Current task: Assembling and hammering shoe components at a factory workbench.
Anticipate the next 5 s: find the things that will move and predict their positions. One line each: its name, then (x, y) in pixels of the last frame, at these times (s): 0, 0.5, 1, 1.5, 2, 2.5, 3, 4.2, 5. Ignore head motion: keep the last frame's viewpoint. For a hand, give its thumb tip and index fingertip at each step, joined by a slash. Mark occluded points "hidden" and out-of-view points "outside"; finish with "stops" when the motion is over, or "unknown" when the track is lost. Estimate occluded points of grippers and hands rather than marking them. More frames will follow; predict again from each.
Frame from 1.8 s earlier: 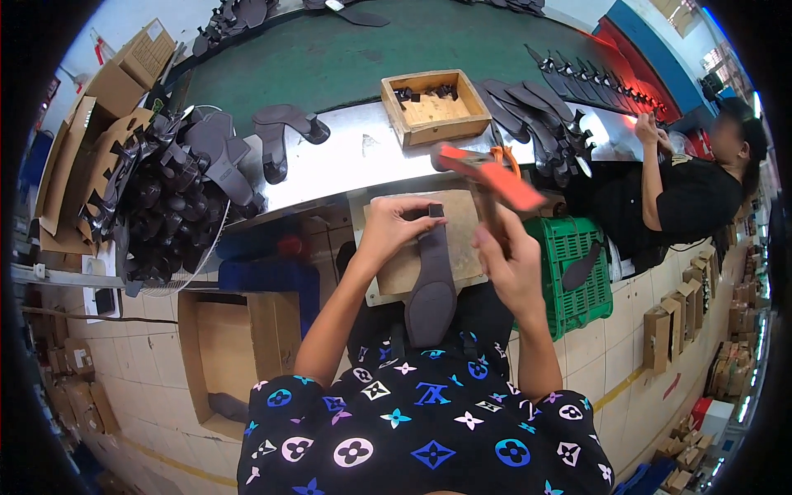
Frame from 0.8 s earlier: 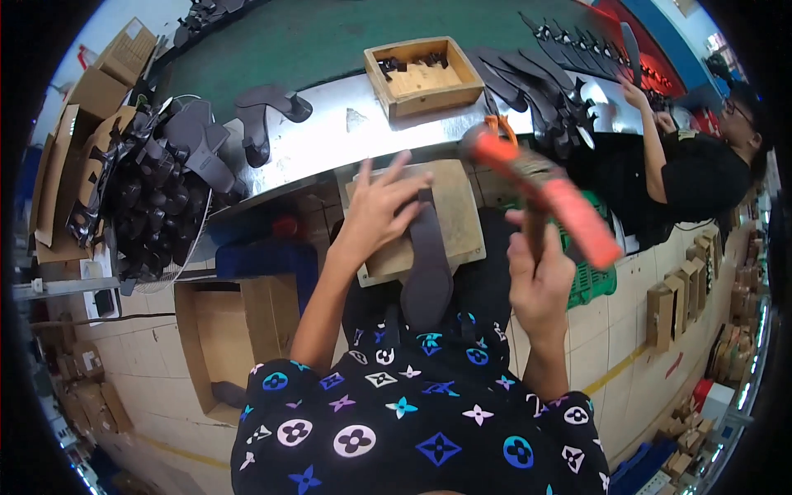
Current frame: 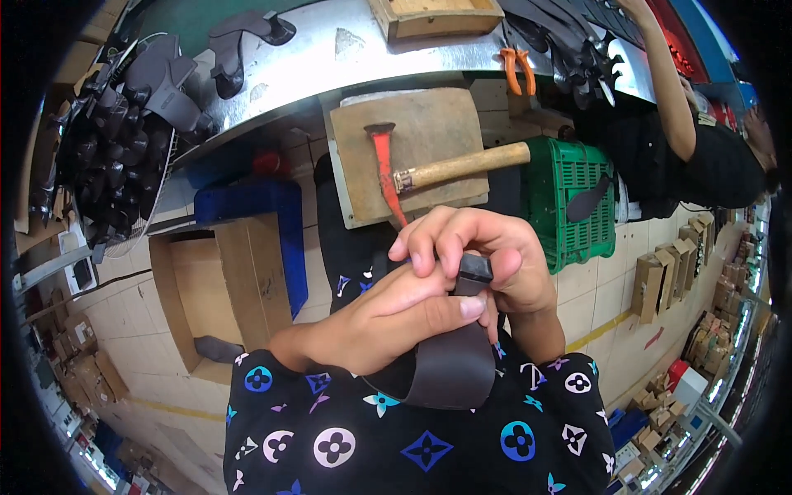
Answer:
red-headed hammer with wooden handle: (427, 174) (427, 174) (427, 174) (427, 174) (427, 174) (479, 184) (536, 231) (589, 96) (502, 121)
dark high-heeled shoe sole: (453, 346) (437, 360) (453, 347) (281, 6) (260, 22) stops
dark high-heeled shoe sole: hidden hidden hidden (570, 32) outside (416, 175) (414, 123) stops
small black heel tip: hidden hidden hidden hidden hidden hidden hidden (527, 106) (460, 142)
left hand: (479, 303)/(494, 323) (464, 319)/(472, 333) (469, 299)/(482, 292) (204, 45)/(209, 44) (411, 58)/outside (394, 135)/(349, 93) outside (516, 112)/(533, 90) (455, 170)/(454, 160)
right hand: (535, 262)/(443, 273) (526, 268)/(444, 299) (459, 290)/(420, 274) (586, 56)/(598, 53) (461, 40)/(412, 30) (493, 205)/(521, 210) (520, 235)/(516, 250) (534, 111)/(526, 102) (460, 147)/(459, 140)

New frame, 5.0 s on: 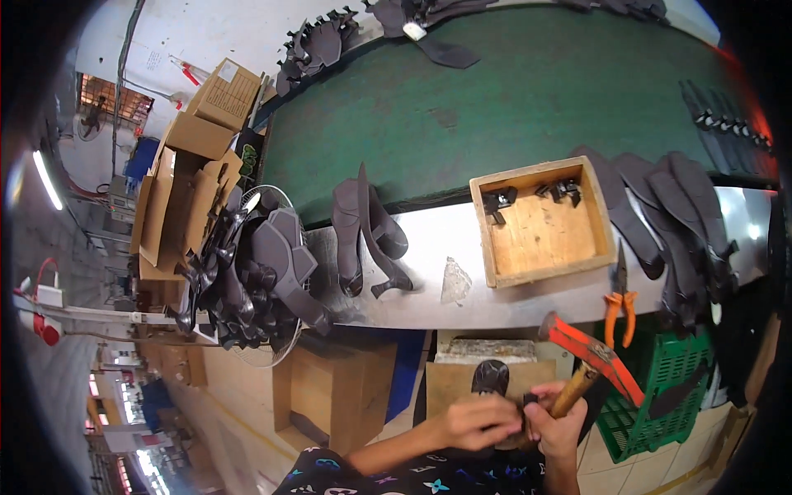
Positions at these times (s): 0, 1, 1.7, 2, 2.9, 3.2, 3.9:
red-headed hammer with wooden handle: (584, 371) (575, 405) (574, 359) (578, 352) (573, 359) stops
dark high-heeled shoe sole: (443, 51) (443, 51) (443, 51) (443, 51) (474, 25) (505, 15) outside
small black heel tip: (530, 400) hidden (522, 392) (527, 382) hidden hidden hidden
left hand: (512, 426)/(513, 421) (500, 427)/(504, 430) (497, 449)/(509, 443) (456, 53)/(463, 70) (431, 34)/(435, 15) (441, 22)/(452, 6) (364, 12)/outside
right hand: (526, 408)/(534, 392) (524, 445)/(519, 439) (529, 387)/(521, 389) (538, 379)/(530, 385) (529, 384)/(533, 401) (527, 384)/(530, 400) (529, 384)/(525, 397)

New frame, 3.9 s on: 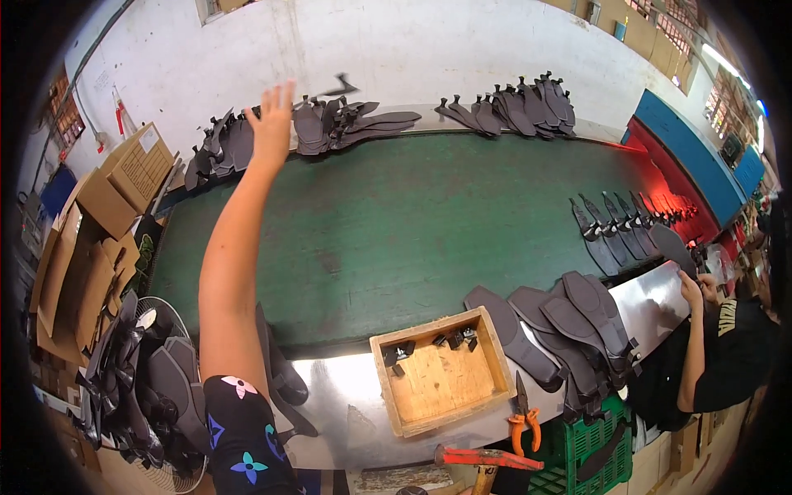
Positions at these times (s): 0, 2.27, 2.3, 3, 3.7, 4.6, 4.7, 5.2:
red-headed hammer with wooden handle: (486, 468) (465, 468) (462, 469) outside outside outside outside outside
left hand: (286, 124)/(297, 88) outside/(423, 488) outside/(420, 485) outside/(417, 492) outside/(395, 468) outside outside unknown
right hand: outside outside/(442, 493) outside/(439, 492) outside outside outside outside unknown

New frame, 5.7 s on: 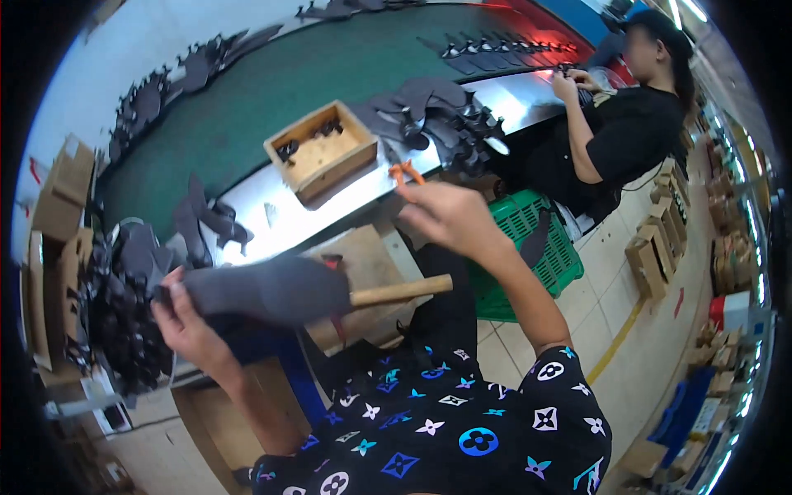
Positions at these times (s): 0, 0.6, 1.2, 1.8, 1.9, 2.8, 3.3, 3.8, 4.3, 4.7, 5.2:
red-headed hammer with wooden handle: (377, 296) (377, 296) (377, 296) (496, 307) (488, 300) (481, 195) (460, 227) (409, 209) (325, 246) (345, 242) (419, 272)
dark high-heeled shoe sole: (257, 292) (213, 211) stops
dark high-heeled shoe sole: hidden (510, 66) (239, 332) (347, 313) (347, 313) (347, 313) (347, 313) (358, 309) (369, 312) (367, 310) (370, 305)
small black heel tip: hidden hidden hidden hidden hidden (395, 215) (368, 259) (359, 242) (343, 248) (333, 251) (336, 250)
left hand: (182, 279)/(188, 273) (224, 258)/(203, 245) (267, 322)/(187, 298) (296, 159)/(298, 148) (296, 145)/(294, 144) (377, 215)/(382, 214) (356, 269)/(377, 276) (339, 258)/(325, 249) (332, 261)/(325, 248) (328, 263)/(327, 246) (338, 265)/(317, 228)
right hand: (418, 211)/(417, 188) (507, 83)/(510, 83) (374, 303)/(384, 250) (475, 318)/(476, 326) (465, 309)/(465, 312) (437, 241)/(431, 205) (378, 277)/(378, 244) (369, 252)/(368, 243) (349, 259)/(336, 244) (353, 271)/(348, 253) (394, 312)/(389, 278)

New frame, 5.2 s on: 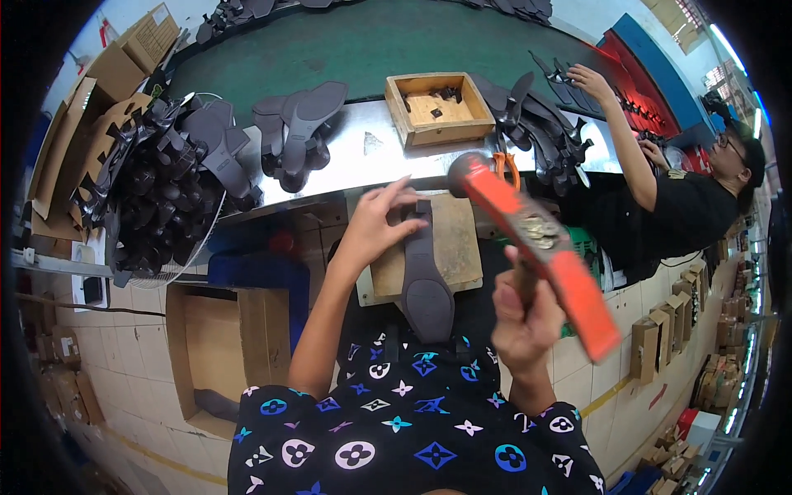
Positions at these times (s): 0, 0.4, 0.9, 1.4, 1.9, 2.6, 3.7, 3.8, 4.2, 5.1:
red-headed hammer with wooden handle: (535, 247) (475, 240) (433, 238) (447, 246) (494, 230) (526, 202) (460, 256) stops
dark high-heeled shoe sole: (424, 275) (422, 281) (435, 352) (450, 377) (408, 307) (417, 272) (458, 410) (459, 413) (489, 304) (546, 119)
small black heel tip: (422, 208) (431, 234) (446, 281) (472, 305) (403, 223) hidden (483, 332) (488, 336) hidden hidden
left hand: (418, 223)/(411, 180) (419, 236)/(411, 191) (448, 309)/(449, 309) (472, 330)/(479, 348) (411, 242)/(411, 227) (410, 236)/(396, 193) (484, 360)/(464, 364) (487, 361)/(468, 363) (492, 247)/(486, 215) (532, 225)/(524, 215)
right hand: (491, 278)/(502, 244) (470, 276)/(475, 250) (462, 260)/(462, 232) (499, 293)/(447, 298) (489, 273)/(484, 270) (510, 282)/(515, 276) (513, 319)/(463, 314) (522, 323)/(468, 319) (524, 308)/(532, 282) (560, 115)/(566, 106)

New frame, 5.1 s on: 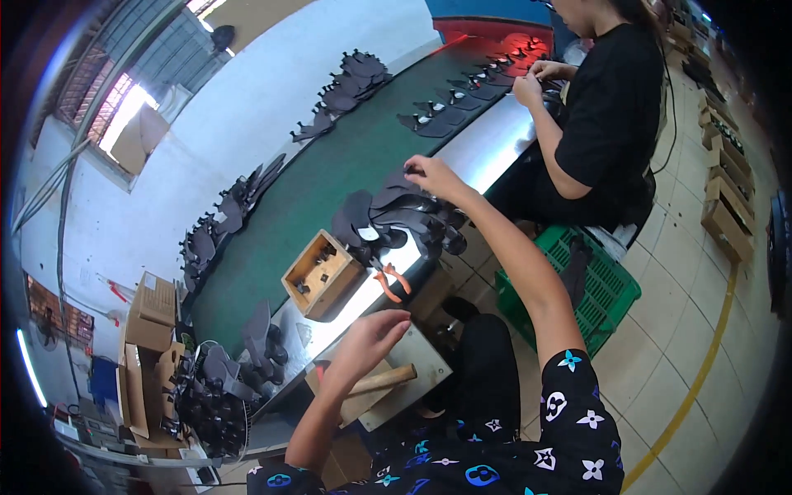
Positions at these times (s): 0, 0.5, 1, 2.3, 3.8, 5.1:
dark high-heeled shoe sole: (402, 189) (428, 112) (500, 168) (433, 227) hidden hidden
dark high-heeled shoe sole: hidden (390, 193) (397, 194) (275, 200) (251, 335) (249, 337)
left hand: (401, 326)/(401, 316) (406, 219)/(402, 210) (452, 192)/(441, 184) (222, 233)/(225, 226) (250, 360)/(249, 359) (360, 224)/(359, 217)
right hand: (402, 179)/(403, 162) (442, 107)/(447, 95) (523, 163)/(525, 153) (471, 267)/(473, 243) (271, 344)/(266, 334) (492, 153)/(495, 141)

